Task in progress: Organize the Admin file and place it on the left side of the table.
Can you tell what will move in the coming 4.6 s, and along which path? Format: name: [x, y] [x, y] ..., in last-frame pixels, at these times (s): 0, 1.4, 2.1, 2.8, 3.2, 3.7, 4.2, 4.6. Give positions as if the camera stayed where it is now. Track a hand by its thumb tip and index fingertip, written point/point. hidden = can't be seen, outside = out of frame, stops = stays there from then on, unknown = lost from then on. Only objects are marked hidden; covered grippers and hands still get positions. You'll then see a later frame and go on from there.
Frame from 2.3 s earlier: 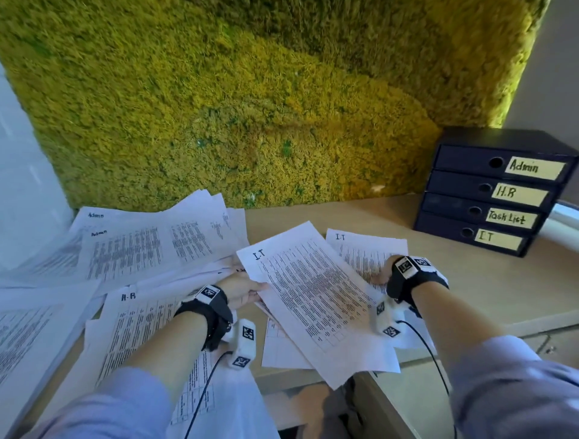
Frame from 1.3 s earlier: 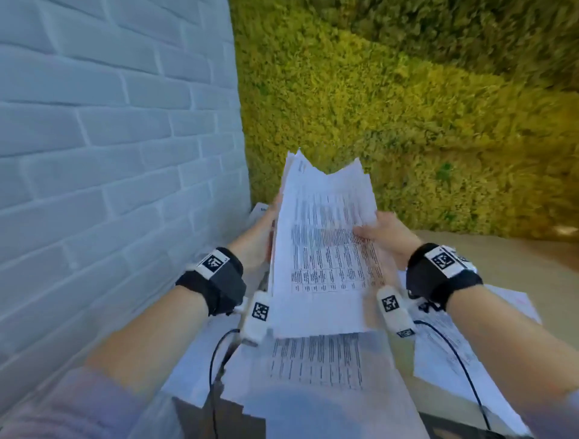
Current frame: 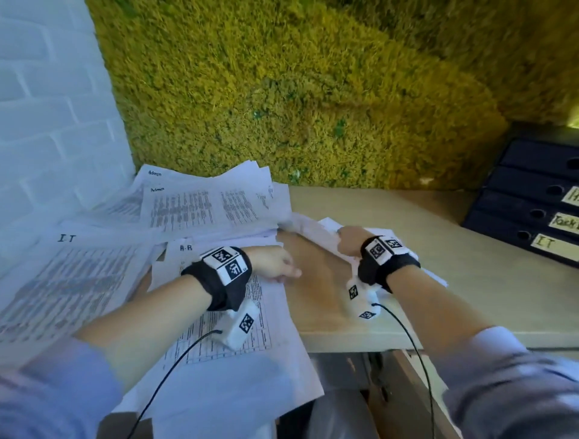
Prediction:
single printed sheet labeled IT: [333, 243] [295, 268] [71, 273] [100, 282] stops
single printed sheet labeled Admin: [317, 234] [328, 239] [217, 197] [168, 231] [175, 192] [136, 204] stops
stack of papers labeled Admin: [190, 208] [190, 208] [190, 208] [190, 208] [190, 208] [207, 205] [208, 206] [232, 204]
left hand: [302, 273]/[290, 277] [280, 247]/[281, 234] [24, 242]/outside [111, 197]/[112, 196] [91, 256]/[91, 249] [123, 267]/[114, 243] [118, 262]/[130, 227] [115, 274]/[112, 215]
right hand: [337, 247]/[341, 243] [330, 225]/[326, 227] [215, 185]/[200, 176] [213, 230]/[219, 234] [208, 204]/[203, 202] [181, 192]/[195, 201] [214, 216]/[218, 219] [249, 209]/[274, 212]

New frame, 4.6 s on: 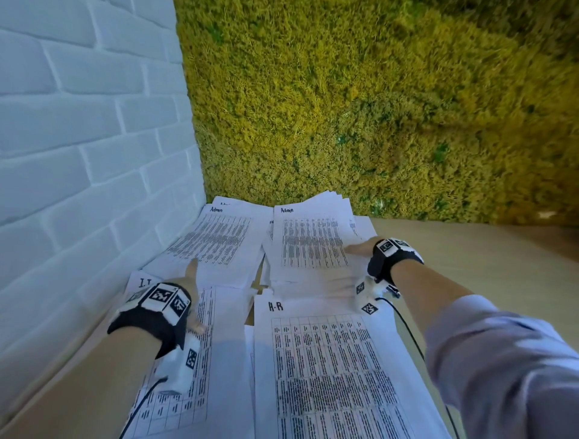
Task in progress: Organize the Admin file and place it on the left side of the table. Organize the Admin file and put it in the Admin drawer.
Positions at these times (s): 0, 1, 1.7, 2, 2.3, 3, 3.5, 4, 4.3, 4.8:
stack of papers labeled Admin: [312, 241] [301, 246] [300, 240] [362, 261] [439, 288] [466, 303] [456, 299] [499, 220] [505, 242] [566, 182]
stack of papers labeled Task List: [360, 231] [324, 260] [326, 250] [415, 283] [577, 343] outside stops
left hand: [199, 334]/[194, 258] [193, 304]/[206, 270] [197, 300]/[205, 270] unknown
right hand: [338, 250]/[363, 253] [334, 265]/[352, 266] [342, 247]/[345, 251] unknown

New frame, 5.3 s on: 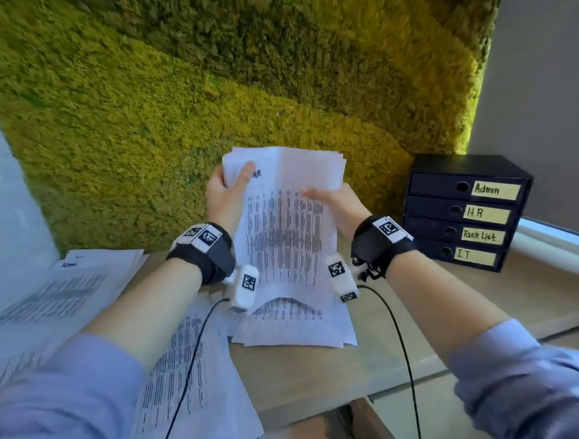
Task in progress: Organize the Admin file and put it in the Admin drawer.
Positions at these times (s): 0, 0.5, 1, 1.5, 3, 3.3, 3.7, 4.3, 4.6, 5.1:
stack of papers labeled Admin: [285, 226] [282, 208] [314, 186] [294, 258] [344, 262] [390, 288] [403, 290] stops
stack of papers labeled Task List: [294, 319] [294, 319] [294, 319] [294, 319] [294, 319] [294, 319] [321, 283] [307, 285] [304, 266] [303, 267]
left hand: [250, 162]/[244, 164] [238, 129]/[230, 148] [250, 224]/[232, 236] [226, 230]/[228, 228] [300, 278]/[304, 271] [269, 286]/[259, 268] [276, 279]/[255, 276] [267, 290]/[258, 276] [288, 274]/[283, 274] [302, 299]/[299, 272]
right hand: [300, 193]/[302, 181] [296, 162]/[301, 158] [343, 187]/[347, 195] [345, 242]/[345, 234] [368, 269]/[369, 263] [428, 296]/[433, 283] [309, 319]/[324, 300] [303, 326]/[322, 303] [281, 279]/[303, 282] [304, 273]/[305, 274]

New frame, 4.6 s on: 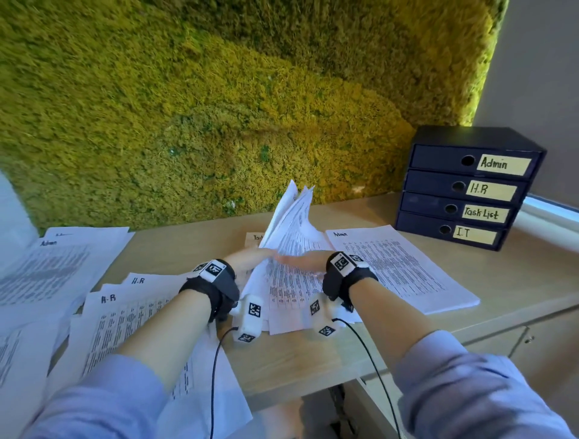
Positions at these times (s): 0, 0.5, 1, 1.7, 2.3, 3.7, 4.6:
stack of papers labeled Task List: [289, 253] [291, 256] [290, 259] [291, 257] [303, 260] [251, 279] [104, 294]
left hand: [280, 253]/[275, 253] [295, 280]/[292, 251] [273, 248]/[268, 255] [256, 271]/[263, 246] [292, 252]/[285, 258] [240, 258]/[239, 263] [21, 359]/outside
right hand: [272, 259]/[296, 262] [297, 252]/[299, 253] [320, 260]/[312, 263] [325, 264]/[314, 261] [325, 250]/[316, 253] [250, 294]/[261, 272] [79, 281]/[91, 279]

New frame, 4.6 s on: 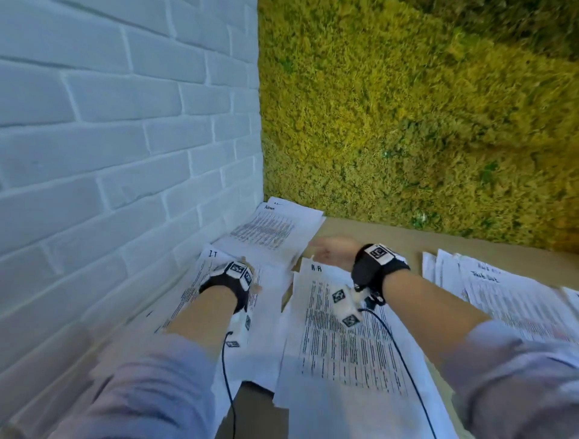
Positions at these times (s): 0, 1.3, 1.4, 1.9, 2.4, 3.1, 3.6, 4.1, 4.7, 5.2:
stack of papers labeled Task List: [507, 303] [507, 303] [507, 303] [507, 303] [507, 303] [507, 303] [507, 303] [507, 303] [507, 303] [568, 313]
stack of papers labeled Admin: [271, 230] [307, 198] [322, 187] [424, 230] outside [572, 242] outside outside outside outside
left hand: [260, 288]/[240, 269] [251, 274]/[229, 245] [252, 269]/[233, 259] [376, 196]/[388, 189] [522, 223]/outside [528, 200]/[535, 148] [568, 219]/outside outside outside [558, 365]/[537, 317]
right hand: [310, 247]/[312, 248] [333, 181]/[336, 181] [360, 163]/[355, 164] [497, 215]/[482, 177] outside outside outside outside outside outside

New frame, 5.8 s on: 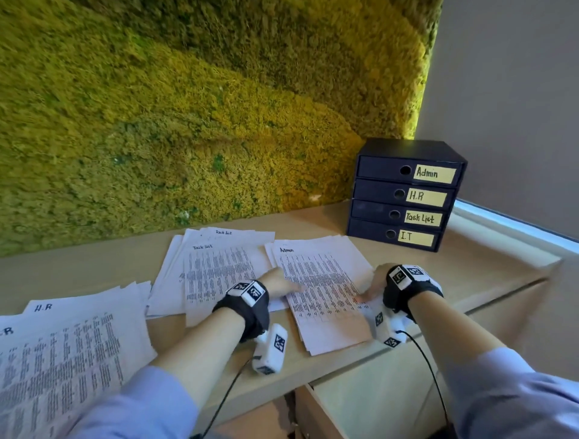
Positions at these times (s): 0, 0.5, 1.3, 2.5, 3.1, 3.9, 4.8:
stack of papers labeled Admin: [324, 290] [340, 278] [326, 283] [302, 219] [330, 176] [323, 230] [321, 246]
left hand: [302, 288]/[282, 280] [342, 314]/[322, 262] [301, 272]/[307, 265] [267, 141]/[251, 153] [262, 202]/[252, 215] [239, 218]/[241, 210] [250, 228]/[239, 226]
right hand: [351, 304]/[378, 294] [328, 260]/[323, 266] [355, 256]/[353, 267] [328, 188]/[328, 172] [370, 192]/[366, 188] [389, 204]/[381, 202] [376, 233]/[370, 223]

